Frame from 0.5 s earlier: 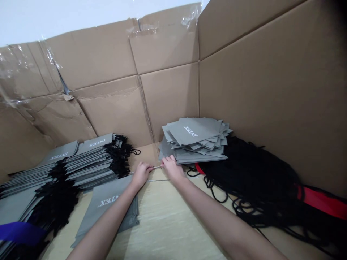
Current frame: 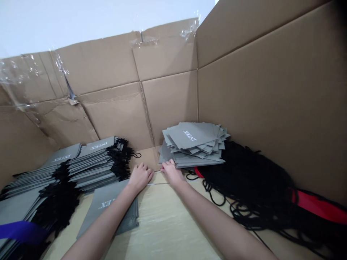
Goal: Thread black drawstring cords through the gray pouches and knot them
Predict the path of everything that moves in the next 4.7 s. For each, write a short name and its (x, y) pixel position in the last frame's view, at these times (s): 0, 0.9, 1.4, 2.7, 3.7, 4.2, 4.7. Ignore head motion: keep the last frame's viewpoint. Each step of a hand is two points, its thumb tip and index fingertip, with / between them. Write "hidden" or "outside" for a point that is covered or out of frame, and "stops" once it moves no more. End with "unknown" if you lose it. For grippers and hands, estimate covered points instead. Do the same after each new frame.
black drawstring cord: hidden hidden hidden (167, 221) (169, 218) (151, 227) (146, 228)
left hand: (154, 172)/(151, 174) (152, 172)/(151, 167) (149, 225)/(153, 229) (138, 221)/(140, 239) (142, 248)/(152, 237) (127, 222)/(130, 228) (92, 188)/(92, 194)
right hand: (161, 170)/(161, 166) (161, 170)/(161, 166) (158, 173)/(158, 169) (140, 250)/(143, 246) (148, 242)/(148, 236) (148, 244)/(146, 224) (212, 224)/(204, 212)

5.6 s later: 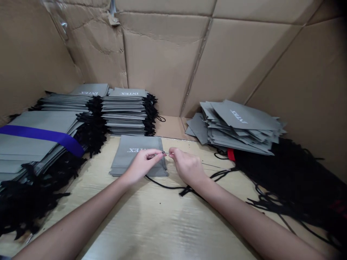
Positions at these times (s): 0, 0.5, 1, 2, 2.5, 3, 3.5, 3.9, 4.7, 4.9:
gray INTEX pouch: (134, 152) (134, 152) (134, 152) (134, 152) (134, 152) (134, 152) (141, 156) (141, 155) (161, 160) (160, 160)
black drawstring cord: (182, 189) (186, 191) (184, 194) (182, 194) (184, 195) (184, 195) (185, 195) (184, 195) (184, 196) (182, 198)
thin metal threading needle with white tip: (202, 163) (208, 167) (209, 167) (191, 171) (203, 163) (214, 157) (202, 166) (194, 172) (250, 194) (250, 192)
left hand: (165, 155)/(168, 158) (164, 159)/(163, 163) (160, 149)/(158, 158) (164, 156)/(165, 168) (163, 178)/(167, 167) (161, 168)/(167, 167) (165, 171)/(165, 175) (161, 168)/(163, 175) (176, 182)/(181, 180) (172, 180)/(179, 179)
right hand: (170, 154)/(169, 153) (168, 159)/(165, 157) (165, 170)/(164, 170) (178, 167)/(170, 163) (199, 161)/(197, 163) (205, 158)/(202, 159) (193, 167)/(191, 168) (188, 172)/(187, 174) (194, 185)/(185, 175) (184, 186)/(186, 180)

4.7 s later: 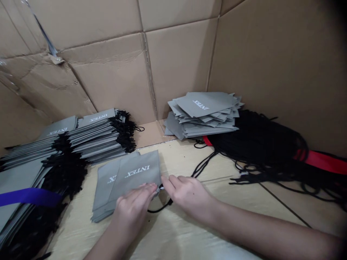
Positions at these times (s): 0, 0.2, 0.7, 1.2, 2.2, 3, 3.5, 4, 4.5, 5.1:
gray INTEX pouch: (137, 176) (136, 175) (137, 174) (135, 174) (130, 166) (148, 165) (146, 168) (150, 167) (152, 165) (150, 170)
black drawstring cord: (168, 203) (164, 206) (166, 205) (166, 204) (168, 203) (174, 185) (170, 187) (172, 187) (177, 183) (176, 191)
thin metal threading needle with white tip: (209, 181) (206, 179) (205, 182) (160, 187) (167, 158) (150, 164) (121, 169) (120, 168) (125, 167) (120, 169)
left hand: (153, 193)/(158, 189) (149, 192)/(156, 188) (151, 191)/(158, 188) (148, 189)/(155, 187) (107, 165)/(107, 164) (123, 168)/(123, 169) (119, 165)/(117, 167) (121, 169)/(119, 171) (116, 169)/(115, 172) (113, 170)/(115, 170)
right hand: (176, 187)/(164, 180) (164, 193)/(165, 186) (164, 190)/(167, 193) (167, 185)/(170, 184) (180, 157)/(175, 160) (173, 159)/(175, 164) (169, 166)/(173, 169) (169, 164)/(173, 169) (172, 162)/(176, 166) (169, 166)/(173, 170)

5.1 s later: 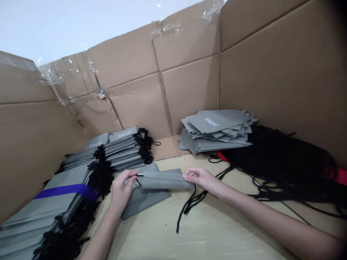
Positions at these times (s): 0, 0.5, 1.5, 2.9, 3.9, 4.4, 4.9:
gray INTEX pouch: (166, 180) (171, 168) (172, 165) (170, 168) (167, 178) (166, 179) (167, 181)
black drawstring cord: (189, 199) (193, 192) (193, 201) (152, 176) (176, 189) stops
thin metal threading needle with white tip: (142, 175) (150, 166) (152, 160) (150, 167) (144, 174) (144, 175) (145, 177)
left hand: (137, 175)/(138, 176) (148, 182)/(148, 184) (190, 225)/(189, 225) (110, 162)/(113, 167) (139, 172)/(138, 170) (139, 177)/(136, 173) (139, 178)/(138, 173)
right hand: (183, 176)/(187, 181) (189, 166)/(192, 170) (188, 166)/(192, 170) (186, 168)/(190, 173) (184, 172)/(191, 178) (184, 173)/(191, 180) (184, 173)/(192, 180)

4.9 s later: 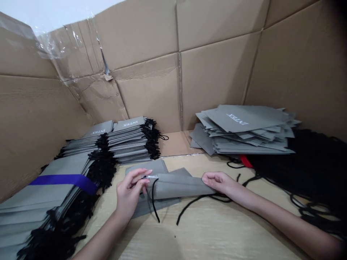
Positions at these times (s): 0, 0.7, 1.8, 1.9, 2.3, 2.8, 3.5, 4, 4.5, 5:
gray INTEX pouch: (178, 184) (177, 189) (169, 179) (165, 179) (157, 175) (160, 177) (161, 177) (160, 174) (165, 174) (168, 175)
black drawstring cord: (192, 201) (192, 203) (199, 195) (199, 194) (199, 191) (202, 194) (200, 193) (203, 197) (207, 200) (202, 200)
thin metal threading needle with white tip: (152, 177) (153, 177) (212, 171) (210, 169) (208, 172) (228, 177) (231, 176) (227, 178) (234, 176) (229, 178)
left hand: (146, 178)/(145, 172) (148, 177)/(150, 175) (152, 183)/(145, 193) (148, 180)/(141, 190) (144, 179)/(138, 188) (149, 184)/(141, 192) (150, 186)/(143, 193) (147, 184)/(140, 191) (151, 190)/(152, 173) (171, 187)/(172, 192)
right hand: (201, 178)/(209, 188) (200, 180)/(215, 189) (222, 158)/(221, 163) (229, 155)/(227, 160) (231, 160)/(234, 165) (195, 185)/(194, 186) (191, 193)/(186, 183) (195, 181)/(193, 187) (206, 182)/(201, 182) (208, 179)/(205, 183)

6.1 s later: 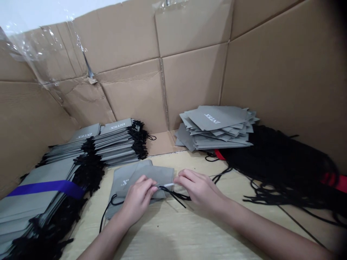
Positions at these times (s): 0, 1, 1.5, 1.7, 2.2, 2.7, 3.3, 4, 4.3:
gray INTEX pouch: (155, 178) (156, 179) (153, 177) (153, 176) (157, 177) (157, 179) (160, 183) (161, 186) (162, 186)
black drawstring cord: (171, 192) (169, 192) (165, 192) (164, 191) (163, 191) (161, 193) (162, 196) (162, 198) (162, 199)
thin metal threading needle with white tip: (182, 183) (195, 186) (193, 189) (192, 189) (193, 188) (193, 188) stops
left hand: (156, 185)/(157, 190) (155, 185)/(157, 186) (155, 187)/(154, 189) (155, 185)/(153, 188) (157, 186)/(156, 189) (150, 186)/(155, 193) (151, 186)/(156, 192) (149, 188)/(155, 193) (149, 188)/(156, 195)
right hand: (187, 186)/(174, 184) (188, 189)/(174, 187) (180, 184)/(172, 187) (179, 185)/(172, 188) (181, 184)/(172, 186) (180, 186)/(171, 188) (183, 188)/(172, 188) (187, 189)/(173, 191) (189, 192)/(173, 193)

